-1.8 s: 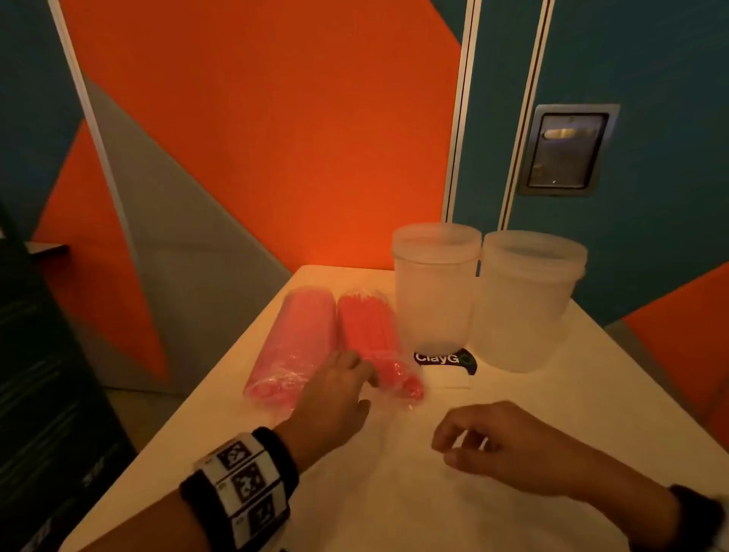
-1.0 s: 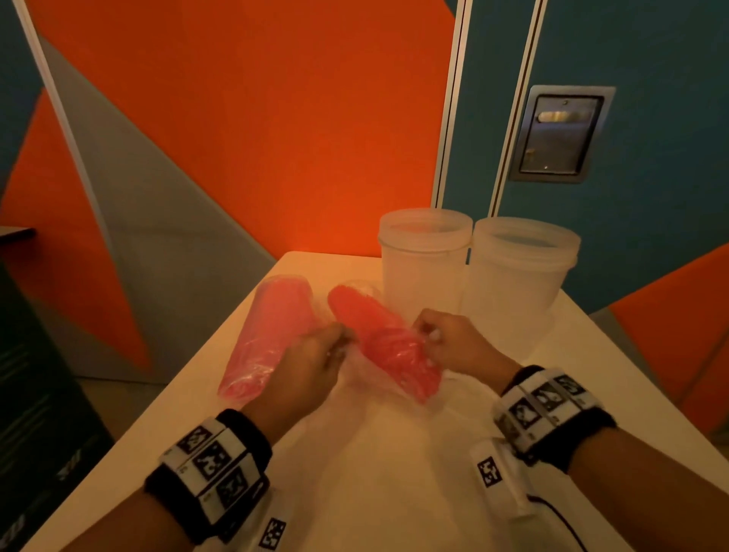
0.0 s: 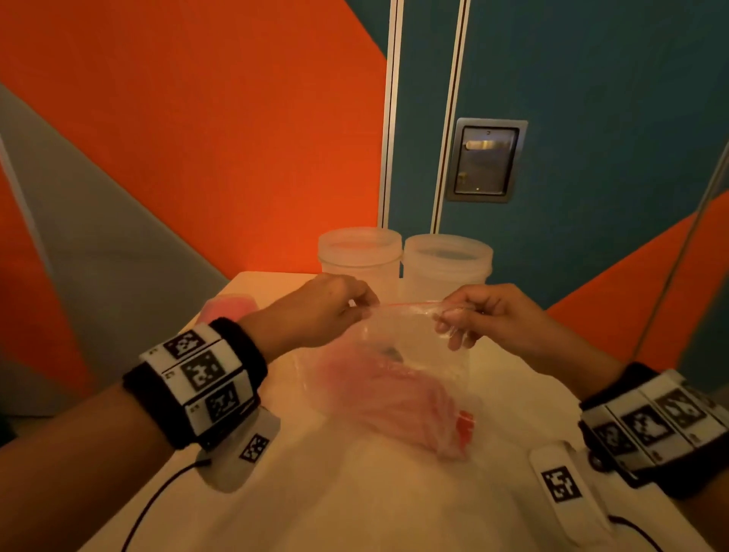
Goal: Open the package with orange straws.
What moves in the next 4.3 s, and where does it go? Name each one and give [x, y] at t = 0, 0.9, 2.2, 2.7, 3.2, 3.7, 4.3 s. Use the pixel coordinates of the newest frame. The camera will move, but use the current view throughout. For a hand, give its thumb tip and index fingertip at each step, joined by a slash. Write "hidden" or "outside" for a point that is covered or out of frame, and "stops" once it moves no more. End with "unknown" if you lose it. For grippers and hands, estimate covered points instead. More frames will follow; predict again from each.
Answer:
clear plastic bag of orange straws: [390, 389] [385, 404] [386, 408] [374, 352] [384, 414] [373, 402] [369, 413]
left hand: [370, 310]/[377, 307] [396, 368]/[402, 347] [328, 356]/[358, 337] [308, 289]/[354, 184] [322, 397]/[370, 304] [291, 375]/[261, 358] [278, 384]/[284, 364]
right hand: [442, 314]/[435, 320] [398, 361]/[397, 343] [515, 497]/[454, 386] [468, 381]/[450, 270] [434, 371]/[426, 332] [490, 352]/[502, 325] [456, 364]/[467, 362]

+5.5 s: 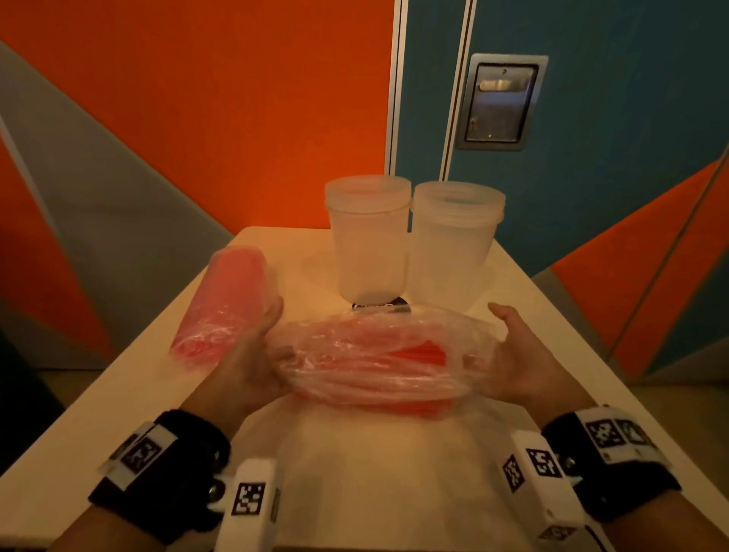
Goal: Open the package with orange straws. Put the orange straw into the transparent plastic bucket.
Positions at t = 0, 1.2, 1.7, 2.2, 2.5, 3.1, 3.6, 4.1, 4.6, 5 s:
clear plastic bag of orange straws: [378, 362] [385, 354] [385, 366] [382, 370] [386, 353] [374, 378] [369, 362] [359, 356] [363, 354] [335, 354]
left hand: [287, 292]/[322, 329] [303, 345]/[316, 330] [323, 342]/[311, 336] [284, 329]/[301, 327] [298, 306]/[324, 313] [336, 370]/[335, 336] [336, 396]/[314, 308] [326, 387]/[322, 321] [323, 391]/[319, 324] [331, 310]/[326, 294]
right hand: [479, 306]/[447, 327] [468, 346]/[465, 334] [427, 344]/[444, 347] [434, 325]/[421, 355] [482, 317]/[471, 311] [432, 349]/[426, 354] [407, 363]/[404, 326] [354, 367]/[345, 343] [361, 363]/[349, 351] [378, 317]/[374, 293]

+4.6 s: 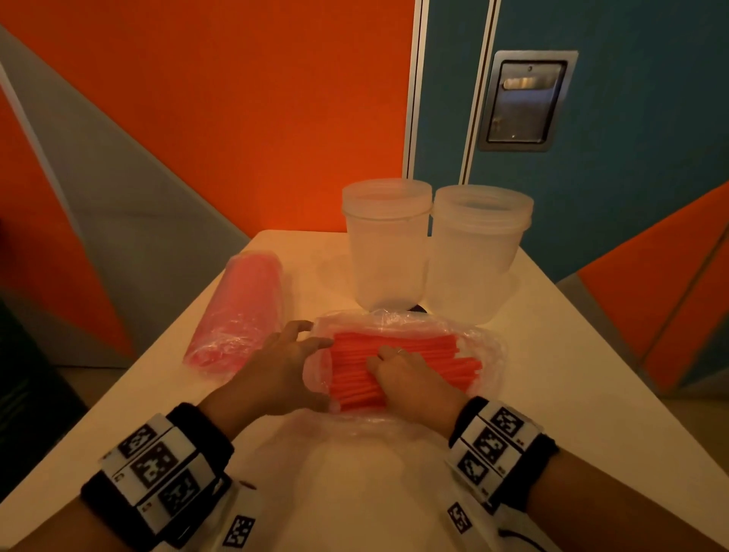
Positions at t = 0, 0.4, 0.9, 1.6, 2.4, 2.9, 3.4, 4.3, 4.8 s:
clear plastic bag of orange straws: [382, 370] [352, 372] stops
bunch of orange straws: hidden [408, 314] [525, 302] [556, 269] [434, 366] [424, 358] [418, 341] [406, 378] [416, 425]
left hand: [339, 408]/[335, 335] [348, 324]/[343, 306] [425, 390]/[418, 375] [387, 335]/[395, 329] [459, 325]/[450, 313] [462, 321]/[456, 318] [465, 316]/[448, 310] [437, 353]/[431, 352] [462, 379]/[458, 373]
right hand: [378, 378]/[366, 363] [397, 331]/[393, 305] [514, 263]/[517, 261] [549, 228]/[551, 235] [432, 335]/[412, 319] [449, 317]/[441, 320] [391, 414]/[400, 345] [398, 441]/[395, 354] [384, 328]/[389, 336]

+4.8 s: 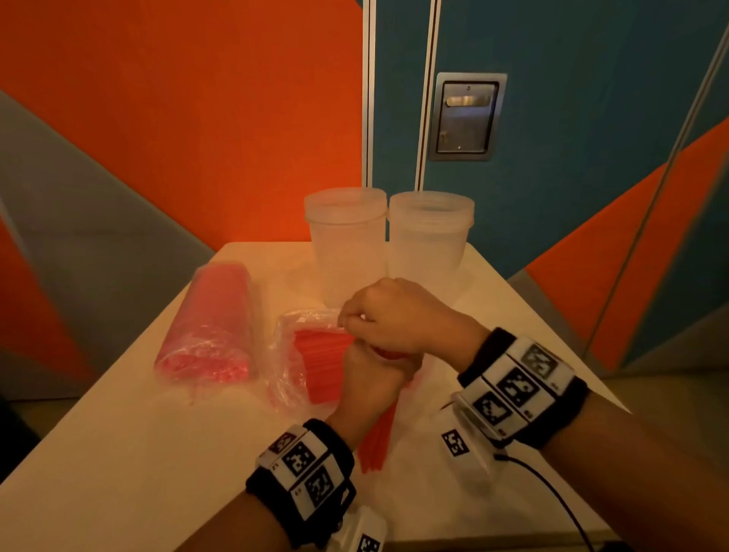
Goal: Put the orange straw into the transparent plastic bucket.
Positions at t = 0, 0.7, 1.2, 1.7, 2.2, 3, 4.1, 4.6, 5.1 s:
clear plastic bag of orange straws: [321, 362] [321, 362] [321, 362] [321, 362] [321, 362] [292, 344] [268, 339] stops
translucent plastic bucket: [347, 248] [341, 250] [343, 242] [392, 205] [439, 283] [395, 302] [400, 274] stops
bunch of orange straws: [378, 398] [337, 364] [331, 354] [317, 323] [287, 324] [251, 327] [348, 327] [389, 100] [395, 286]
left hand: [416, 355]/[413, 351] [358, 323]/[347, 324] [347, 316]/[338, 315] [330, 289]/[324, 281] [305, 287]/[297, 284] [241, 355]/[235, 356] [375, 293]/[358, 273] [428, 77]/[377, 44] [431, 254]/[417, 227]
right hand: [345, 315]/[351, 324] [347, 229]/[329, 185] [350, 224]/[351, 203] [428, 179]/[441, 149] [507, 265]/[513, 243] [415, 298]/[422, 277] [299, 287]/[320, 256] [354, 15]/[368, 28] [385, 208]/[388, 218]

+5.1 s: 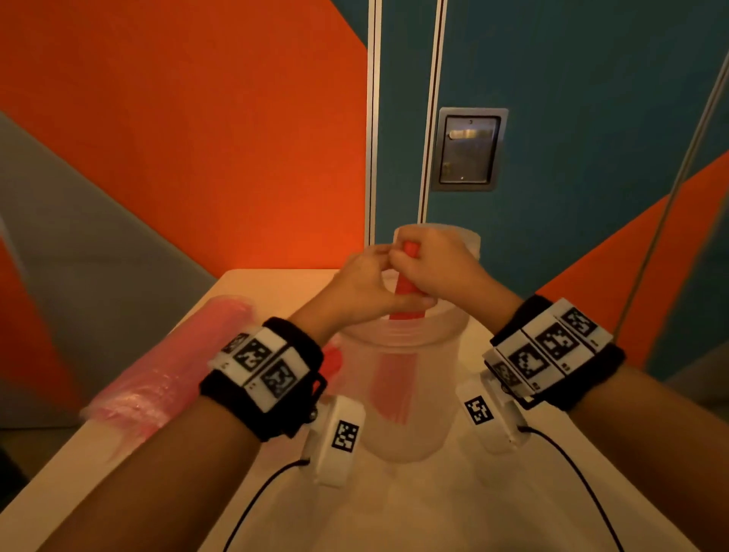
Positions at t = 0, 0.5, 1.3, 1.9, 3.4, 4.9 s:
clear plastic bag of orange straws: [328, 364] [328, 364] [328, 364] [286, 393] [270, 405] [245, 401]
translucent plastic bucket: [401, 373] [413, 374] [419, 366] stops
bunch of orange straws: [401, 330] [438, 393] [416, 354] stops
bunch of orange straws: hidden hidden hidden hidden [297, 344] [341, 353]
left hand: [439, 301]/[424, 269] [361, 293]/[378, 276] [284, 349]/[286, 362] [284, 406]/[281, 395] [304, 405]/[306, 402] [352, 377]/[337, 352]
right hand: [391, 249]/[394, 259] [408, 330]/[418, 347] [348, 333]/[346, 348] [285, 393]/[279, 386] [283, 353]/[274, 334] [327, 335]/[322, 308]

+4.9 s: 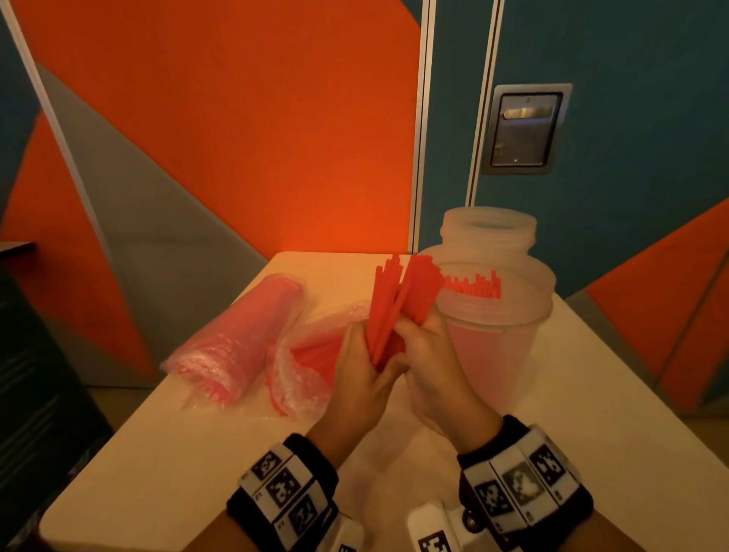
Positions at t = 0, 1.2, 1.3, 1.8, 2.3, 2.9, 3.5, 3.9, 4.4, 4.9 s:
clear plastic bag of orange straws: [313, 364] [313, 364] [313, 364] [313, 364] [313, 364] [313, 364] [313, 364] [313, 364] [333, 347] [324, 349]
bunch of orange straws: [396, 324] [384, 381] [384, 386] [381, 373] [483, 149] [456, 304] hidden hidden hidden hidden
left hand: [409, 346]/[392, 325] [421, 304]/[425, 295] [422, 306]/[422, 293] [417, 302]/[410, 290] outside/[590, 18] [493, 234]/[478, 246] [466, 191]/[458, 191] [351, 304]/[357, 311] [331, 389]/[322, 386] [314, 394]/[307, 365]

